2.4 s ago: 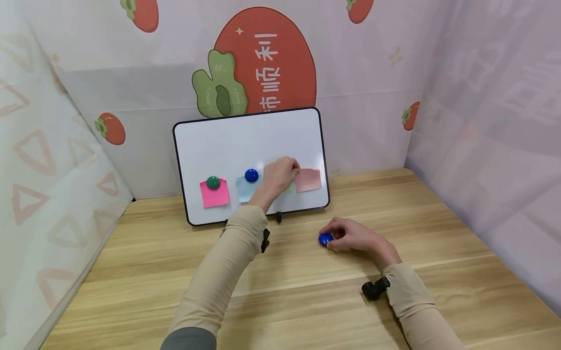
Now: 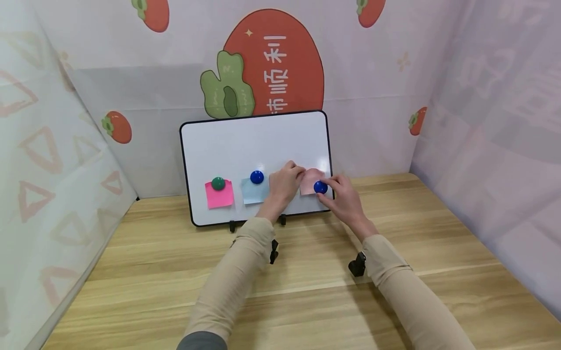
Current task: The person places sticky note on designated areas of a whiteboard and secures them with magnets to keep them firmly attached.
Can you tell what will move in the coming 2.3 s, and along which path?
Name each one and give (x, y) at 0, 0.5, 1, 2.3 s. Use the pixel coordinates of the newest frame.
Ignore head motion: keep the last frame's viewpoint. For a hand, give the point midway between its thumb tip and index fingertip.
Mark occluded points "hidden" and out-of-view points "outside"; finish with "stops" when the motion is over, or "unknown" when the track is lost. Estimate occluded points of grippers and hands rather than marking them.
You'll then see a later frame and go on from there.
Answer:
blue round magnet: (320, 187) (315, 177) (314, 174) (312, 172)
right hand: (321, 189) (315, 178) (314, 173) (312, 172)

